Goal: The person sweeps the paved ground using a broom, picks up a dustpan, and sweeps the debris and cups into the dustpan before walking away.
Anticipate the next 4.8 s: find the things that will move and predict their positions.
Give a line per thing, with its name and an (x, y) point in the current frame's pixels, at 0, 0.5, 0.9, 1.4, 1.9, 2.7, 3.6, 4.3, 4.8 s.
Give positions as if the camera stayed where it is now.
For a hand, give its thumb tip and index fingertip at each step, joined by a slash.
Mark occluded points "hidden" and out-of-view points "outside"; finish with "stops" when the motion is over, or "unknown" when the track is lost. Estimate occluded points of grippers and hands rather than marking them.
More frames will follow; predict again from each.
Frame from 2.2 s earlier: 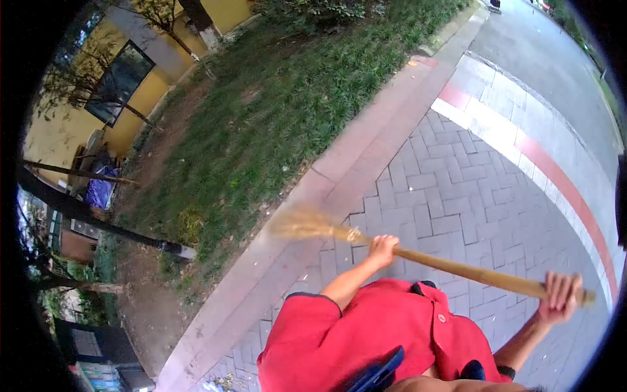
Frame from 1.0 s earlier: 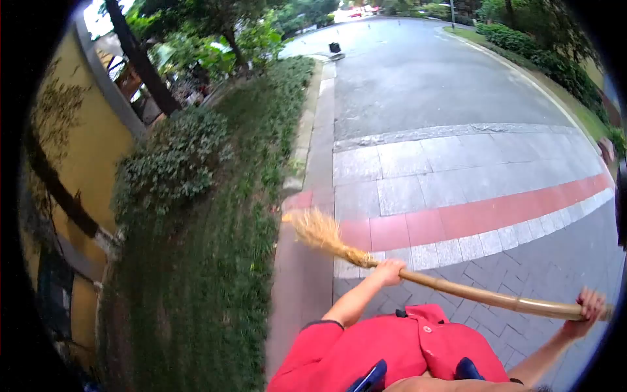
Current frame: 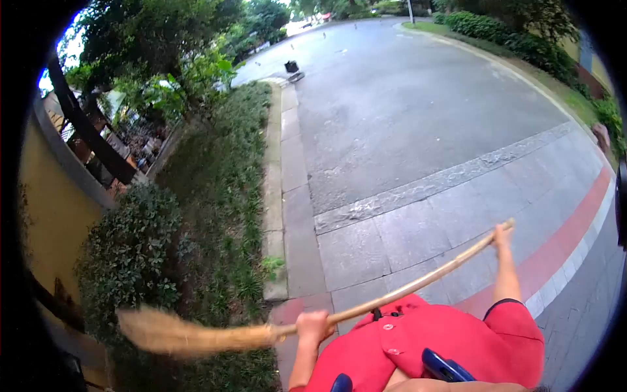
straw broom with bamboo handle: (309, 324) (284, 136) (309, 113) (335, 90) (328, 70) (324, 57) (314, 49) (308, 49) (307, 48)
left hand: (329, 324)/(325, 323) (324, 148)/(321, 149) (333, 122)/(331, 122) (270, 53)/(269, 52) (309, 72)/(310, 72) (309, 62)/(310, 63) (285, 40)/(285, 38) (277, 37)/(277, 35) (279, 35)/(278, 34)
right hand: (497, 227)/(504, 222) (399, 168)/(400, 172) (312, 107)/(311, 114) (334, 90)/(334, 92) (329, 70)/(329, 71) (324, 56)/(323, 58) (315, 49)/(313, 50) (308, 49)/(307, 50) (308, 47)/(307, 48)

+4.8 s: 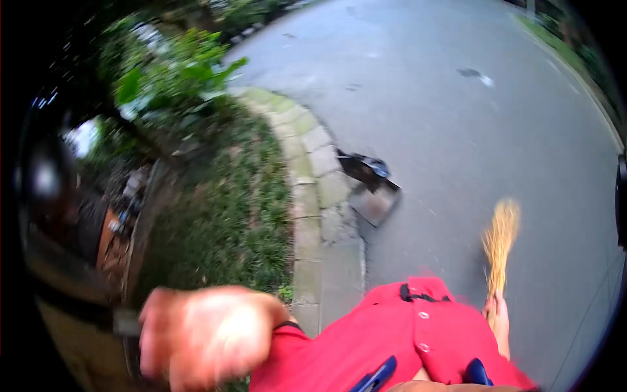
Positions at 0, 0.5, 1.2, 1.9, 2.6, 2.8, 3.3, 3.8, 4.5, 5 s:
straw broom with bamboo handle: (495, 289) (470, 213) (447, 175) (470, 210) (486, 344) (488, 391) outside hidden hidden hidden
long-handled metal dustpan with black bag: (371, 189) (371, 189) (369, 175) (377, 159) (456, 179) (507, 219) (558, 307) (541, 375) hidden hidden
left hand: (240, 358)/(199, 346) (353, 160)/(351, 160) (366, 143)/(365, 152) (377, 128)/(369, 134) (467, 152)/(462, 146) (522, 201)/(517, 196) (581, 302)/(577, 295) unknown
right hand: (499, 293)/(494, 300) (470, 209)/(465, 217) (450, 172)/(443, 181) (471, 195)/(465, 203) (488, 342)/(485, 337) outside/(488, 383) outside unknown

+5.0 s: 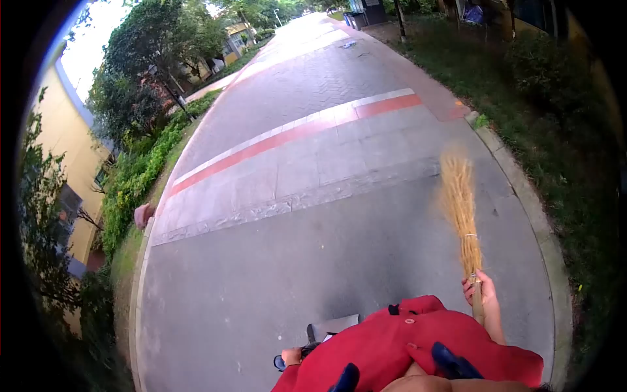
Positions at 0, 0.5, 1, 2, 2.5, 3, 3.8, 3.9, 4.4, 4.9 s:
straw broom with bamboo handle: (472, 267) (419, 136) (381, 87) (350, 53) (346, 44) (341, 38) (345, 30) (345, 31) (346, 26) (348, 24)
long-handled metal dustpan with black bag: (325, 337) (317, 232) (313, 154) (309, 89) (312, 67) (316, 65) (322, 48) (322, 48) (327, 42) (331, 35)
left hand: (298, 354)/(298, 355) (299, 248)/(298, 256) (297, 160)/(297, 161) (302, 90)/(301, 90) (307, 68)/(305, 68) (308, 65)/(306, 66) (315, 47)/(313, 48) (316, 47)/(314, 48) (322, 41)/(321, 42) (326, 34)/(325, 36)
right hand: (479, 269)/(467, 279) (423, 136)/(416, 142) (383, 87)/(379, 91) (352, 51)/(349, 54) (347, 43)/(345, 45) (341, 38)/(341, 39) (345, 30)/(345, 31) (345, 30)/(344, 32) (346, 26)/(345, 27) (347, 24)/(348, 25)

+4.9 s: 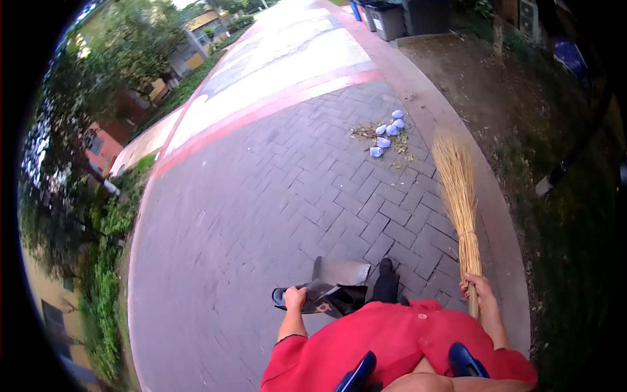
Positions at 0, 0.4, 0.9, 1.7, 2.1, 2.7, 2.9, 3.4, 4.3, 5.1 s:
straw broom with bamboo handle: (470, 265) (471, 169) (461, 88) (435, 99) (440, 72) (412, 86) (427, 79) (446, 97) (439, 98) (420, 114)
long-handled metal dustpan with black bag: (335, 288) (348, 195) (359, 130) (362, 110) (354, 110) (345, 113) (346, 117) (353, 123) (342, 127) (337, 132)
pale blue paper cup: (398, 115) (398, 115) (398, 115) (361, 81) (342, 72) (342, 72) (335, 61) (327, 147) stops
pale blue paper cup: (399, 123) (399, 123) (399, 123) (383, 100) (373, 85) (356, 112) (358, 113) (364, 117) hidden hidden
pale blue paper cup: (393, 130) (393, 130) (393, 130) (371, 105) (381, 138) (381, 138) (381, 138) (381, 138) (359, 153) (351, 158)
pale blue paper cup: (381, 129) (381, 129) (381, 129) (359, 100) hidden hidden hidden hidden hidden hidden
pale blue paper cup: (383, 142) (383, 142) (383, 142) (373, 116) (366, 100) (366, 111) (366, 115) (365, 125) hidden hidden
pale blue paper cup: (376, 151) (376, 151) (376, 151) (368, 154) (363, 156) (361, 165) (360, 168) (358, 176) hidden hidden
pile of dry leaves and debris: (384, 137) (384, 137) (384, 137) (364, 100) (363, 102) (348, 105) (354, 107) (369, 115) (348, 117) (338, 119)
left hand: (304, 289)/(298, 292) (328, 193)/(321, 197) (346, 127)/(341, 130) (355, 108)/(352, 110) (345, 110)/(341, 112) (338, 112)/(334, 114) (338, 117)/(334, 119) (347, 123)/(343, 124) (335, 128)/(331, 130) (330, 131)/(326, 133)
right hand: (468, 273)/(466, 276) (468, 182)/(474, 179) (462, 94)/(466, 93) (444, 92)/(446, 94) (447, 69)/(445, 67) (420, 81)/(419, 81) (433, 71)/(433, 74) (448, 94)/(455, 96) (443, 95)/(447, 92) (428, 108)/(429, 105)

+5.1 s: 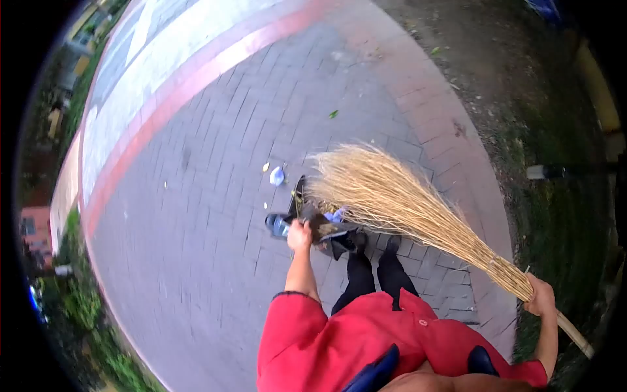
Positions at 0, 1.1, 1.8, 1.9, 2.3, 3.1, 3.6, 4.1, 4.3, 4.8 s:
straw broom with bamboo handle: (507, 276) (423, 234) (440, 304) (446, 311) (452, 314) (474, 323) (502, 354) (458, 338) (459, 350) (480, 371)
long-handled metal dustpan with black bag: (321, 220) (269, 270) (253, 253) (255, 256) (274, 299) (331, 323) (329, 321) (330, 325) (331, 329) (334, 341)
pale blue paper cup: (277, 176) (277, 176) (262, 227) (262, 228) (262, 251) (319, 281) (317, 277) (313, 279) (315, 283) (320, 293)
pale blue paper cup: hidden (268, 266) (257, 245) (258, 247) (275, 288) (332, 318) (330, 318) (328, 319) (331, 323) (338, 334)
pale blue paper cup: (336, 216) (297, 247) (271, 232) (276, 218) (306, 208) (306, 208) (307, 328) (300, 303) (303, 312) (312, 334)
pile of dry leaves and debris: (323, 206) (287, 238) (284, 226) (287, 223) (288, 236) (344, 275) (339, 270) (334, 270) (334, 273) (334, 279)
left hand: (309, 222)/(302, 225) (252, 278)/(248, 280) (243, 262)/(238, 262) (244, 273)/(239, 269) (260, 324)/(253, 321) (322, 333)/(316, 335) (323, 330)/(319, 332) (324, 332)/(320, 334) (323, 329)/(319, 331) (333, 356)/(328, 354)
right hand: (527, 299)/(528, 279) (438, 264)/(443, 237) (460, 331)/(459, 302) (461, 341)/(466, 313) (459, 338)/(465, 313) (483, 342)/(486, 324) (510, 368)/(515, 357) (477, 348)/(472, 336) (487, 360)/(475, 349) (486, 384)/(490, 368)

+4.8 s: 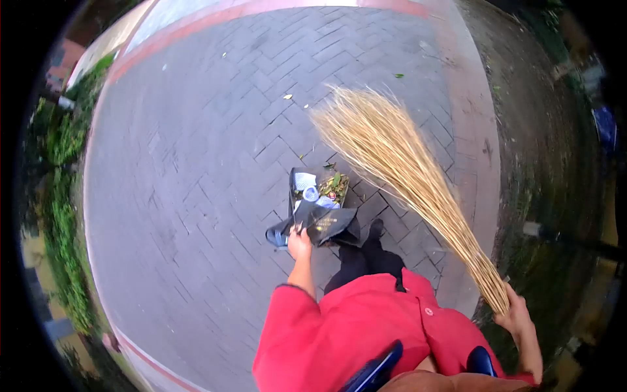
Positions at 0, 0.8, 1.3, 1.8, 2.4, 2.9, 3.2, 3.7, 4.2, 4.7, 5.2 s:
straw broom with bamboo handle: (490, 286) (447, 234) (546, 235) (477, 310) (553, 267) (520, 279) (485, 263) (547, 180) (544, 151) (474, 154) (512, 102)
long-handled metal dustpan with black bag: (317, 210) (317, 294) (365, 310) (394, 338) (429, 354) (435, 334) (433, 315) (447, 263) (455, 216) (422, 222) (408, 224)
pale blue paper cup: (311, 194) (332, 264) (386, 297) (412, 329) (454, 349) (451, 324) (448, 308) (478, 239) (483, 175) (439, 188) (422, 192)
pale blue paper cup: (327, 203) (320, 277) (365, 306) (398, 325) hidden hidden hidden hidden hidden (425, 206) hidden
pale blue paper cup: (305, 180) (301, 266) (358, 301) (391, 333) (435, 357) (439, 341) (437, 319) (455, 252) (459, 187) (422, 197) (405, 202)
pile of dry leaves and debris: (333, 186) (323, 254) (364, 270) (399, 308) (431, 329) (433, 316) (429, 292) (443, 228) (447, 171) (422, 184) (401, 189)
left hand: (304, 229)/(299, 227) (292, 323)/(284, 330) (338, 352)/(334, 356) (377, 369)/(371, 372) (417, 385)/(411, 388) (423, 366)/(420, 368) (424, 352)/(421, 356) (439, 300)/(432, 307) (447, 260)/(440, 266) (417, 256)/(410, 266) (404, 262)/(397, 271)
right hand: (494, 314)/(502, 285) (455, 258)/(450, 242) (544, 248)/(541, 248) (482, 323)/(479, 310) (550, 276)/(550, 274) (525, 293)/(522, 276) (494, 274)/(485, 263) (545, 191)/(545, 188) (552, 177)/(548, 164) (491, 169)/(474, 153) (514, 116)/(512, 110)

